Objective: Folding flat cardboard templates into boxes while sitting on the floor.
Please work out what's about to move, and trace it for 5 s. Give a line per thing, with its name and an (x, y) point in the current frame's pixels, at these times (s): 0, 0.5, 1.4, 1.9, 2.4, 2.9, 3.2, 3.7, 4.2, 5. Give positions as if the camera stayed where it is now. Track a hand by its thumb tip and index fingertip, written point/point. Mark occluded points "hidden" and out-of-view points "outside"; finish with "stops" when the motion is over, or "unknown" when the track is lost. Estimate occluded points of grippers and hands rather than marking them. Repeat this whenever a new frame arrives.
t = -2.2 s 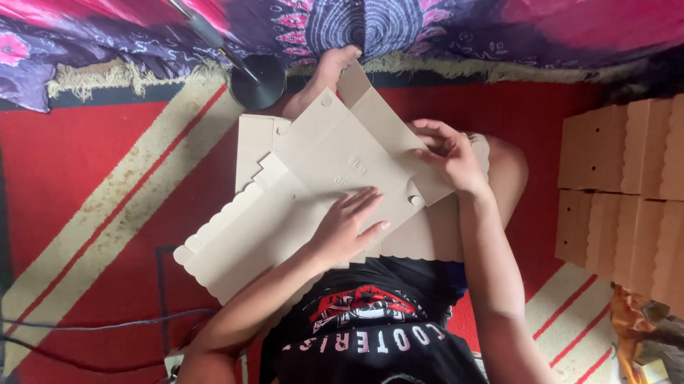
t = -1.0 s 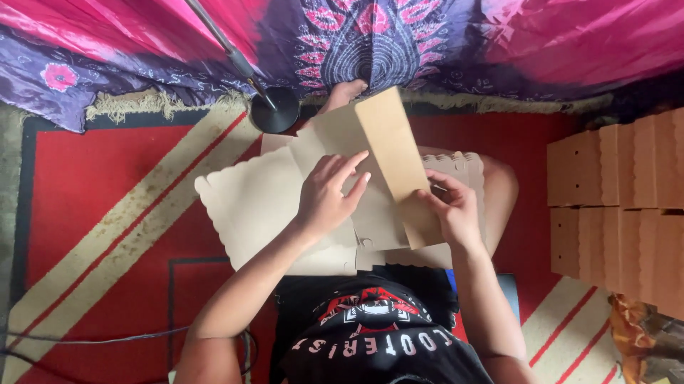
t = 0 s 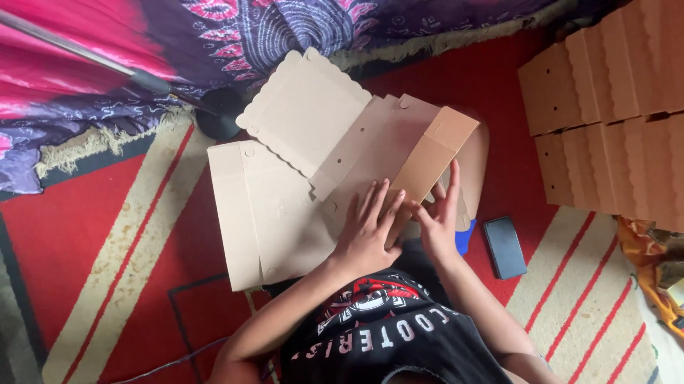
scalloped cardboard box template: (358, 155) (357, 161) (315, 135) (281, 114) (272, 135) (270, 133) (264, 135) (265, 133) (268, 137) (272, 144)
left hand: (396, 244)/(404, 192) (270, 151)/(229, 136) (244, 148)/(231, 141) (207, 110)/(208, 123) (225, 142)/(177, 126) (306, 216)/(304, 189) (304, 215)/(305, 203) (303, 214)/(305, 206) (302, 213)/(303, 208) (305, 210)/(298, 198)
right hand: (412, 202)/(461, 161) (412, 206)/(414, 190) (407, 207)/(409, 192) (361, 179)/(359, 177) (325, 176)/(342, 154) (338, 172)/(377, 134) (340, 172)/(343, 146) (319, 207)/(307, 199) (317, 199)/(316, 198) (316, 202)/(310, 197)

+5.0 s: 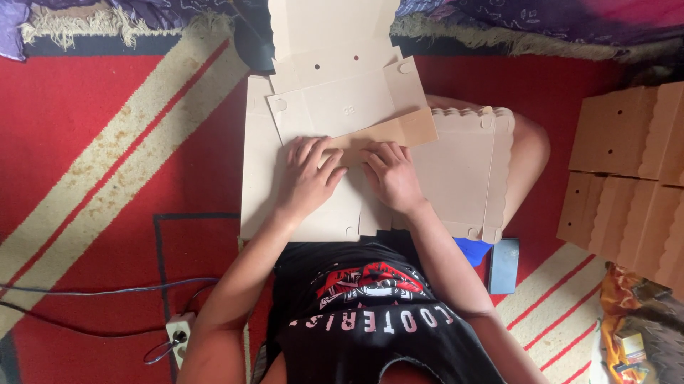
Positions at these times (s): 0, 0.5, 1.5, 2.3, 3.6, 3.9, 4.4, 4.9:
scalloped cardboard box template: (340, 83) (341, 83) (299, 83) (272, 91) (300, 83) (302, 80) (300, 77) (304, 62)
left hand: (345, 168)/(343, 153) (344, 166)/(341, 154) (298, 174)/(302, 157) (313, 191)/(291, 154) (307, 158)/(311, 159) (298, 163)/(302, 166) (270, 174)/(276, 173) (241, 179)/(257, 170)
right hand: (364, 164)/(360, 156) (359, 165)/(356, 160) (338, 191)/(328, 172) (316, 192)/(300, 167) (329, 164)/(324, 159) (341, 163)/(339, 157) (376, 158)/(375, 152) (385, 149)/(390, 146)

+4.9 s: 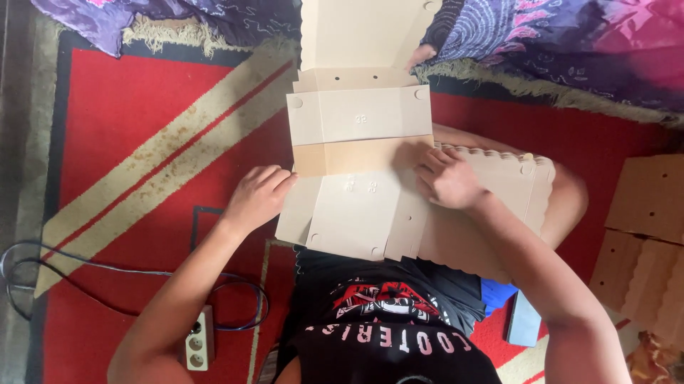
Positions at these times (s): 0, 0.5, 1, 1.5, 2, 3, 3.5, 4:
scalloped cardboard box template: (359, 87) (363, 90) (370, 87) (371, 85) (371, 84) (364, 110) (353, 124) (358, 121)
left hand: (281, 182)/(298, 176) (344, 196)/(346, 174) (358, 194)/(361, 171) (333, 193)/(341, 168) (337, 168)/(331, 165) (384, 178)/(379, 144) (379, 196)/(373, 162) (384, 192)/(377, 159)
right hand: (419, 177)/(424, 175) (401, 184)/(392, 172) (374, 198)/(369, 182) (405, 188)/(398, 179) (425, 175)/(429, 170) (403, 197)/(402, 177) (398, 214)/(396, 195) (402, 212)/(405, 195)

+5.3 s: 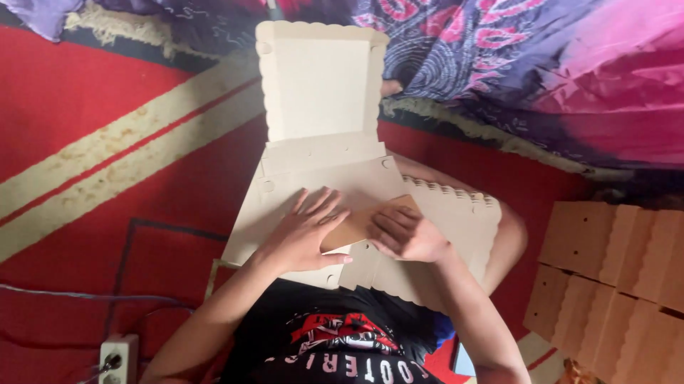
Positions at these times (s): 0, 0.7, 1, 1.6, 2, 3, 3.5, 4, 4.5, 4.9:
scalloped cardboard box template: (326, 149) (338, 167) (339, 174) (333, 179) (330, 177) (334, 180) (333, 186) (329, 194) (320, 189) (310, 189)
left hand: (349, 261)/(348, 213) (290, 206)/(311, 188) (299, 267)/(316, 210) (317, 233)/(310, 234) (313, 233)/(305, 226) (306, 172)/(291, 156) (297, 175)/(304, 158) (320, 188)/(318, 163) (356, 242)/(349, 197) (347, 239)/(333, 194)
right hand: (370, 241)/(374, 228) (398, 235)/(398, 227) (402, 238)/(403, 225) (396, 219)/(392, 205) (370, 227)/(359, 205) (378, 218)/(359, 208) (376, 218)/(358, 209) (362, 235)/(357, 220) (361, 224)/(361, 193) (363, 223)/(362, 186)

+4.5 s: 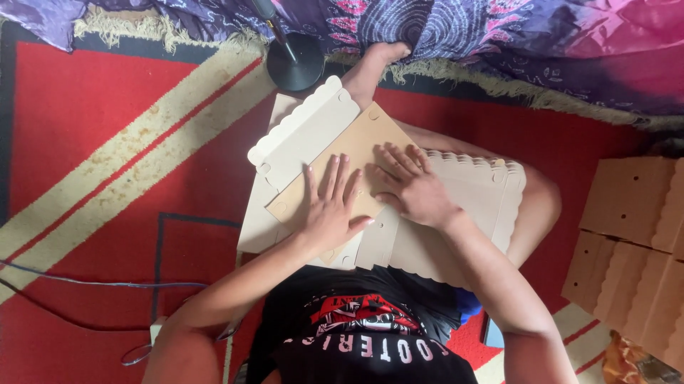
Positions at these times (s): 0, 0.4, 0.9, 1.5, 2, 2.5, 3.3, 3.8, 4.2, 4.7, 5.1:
scalloped cardboard box template: (329, 165) (319, 167) (308, 163) (312, 164) (314, 163) (305, 142) (299, 146) (298, 154) (291, 161) (306, 150) (317, 149)
left hand: (371, 217)/(360, 171) (362, 215)/(343, 169) (354, 211)/(331, 167) (355, 210)/(333, 166) (356, 206)/(335, 163) (352, 180)/(329, 139) (350, 199)/(328, 158) (350, 218)/(347, 188) (354, 237)/(342, 199) (357, 231)/(353, 196) (371, 228)/(365, 190)
right hand: (375, 198)/(373, 166) (377, 197)/(373, 158) (370, 215)/(353, 191) (373, 213)/(356, 190) (377, 216)/(357, 197) (364, 196)/(353, 161) (347, 167)/(357, 124) (342, 175)/(357, 117) (342, 164)/(358, 106) (361, 159)/(365, 99) (357, 177)/(357, 115)

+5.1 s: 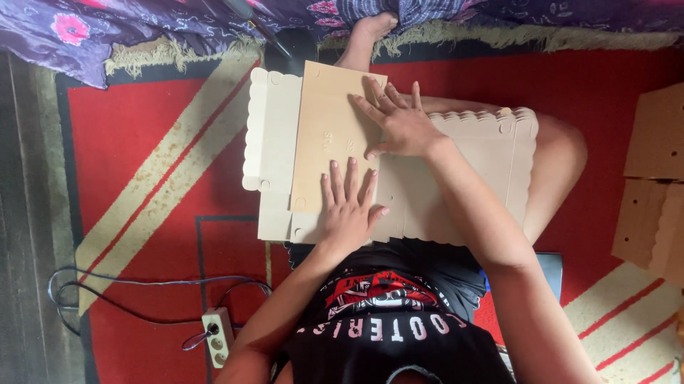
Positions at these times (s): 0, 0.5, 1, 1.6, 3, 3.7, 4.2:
scalloped cardboard box template: (321, 139) (321, 142) (329, 139) (329, 136) (320, 125) (317, 123) (317, 120)
left hand: (387, 207)/(375, 171) (388, 209)/(375, 172) (394, 211)/(381, 174) (395, 216)/(382, 175) (373, 198)/(375, 169) (371, 191)/(371, 161) (379, 190)/(374, 165)
right hand: (365, 159)/(354, 97) (366, 162)/(355, 99) (384, 130)/(390, 78) (390, 131)/(399, 78) (372, 164)/(375, 105) (367, 159)/(364, 114) (374, 125)/(391, 79)

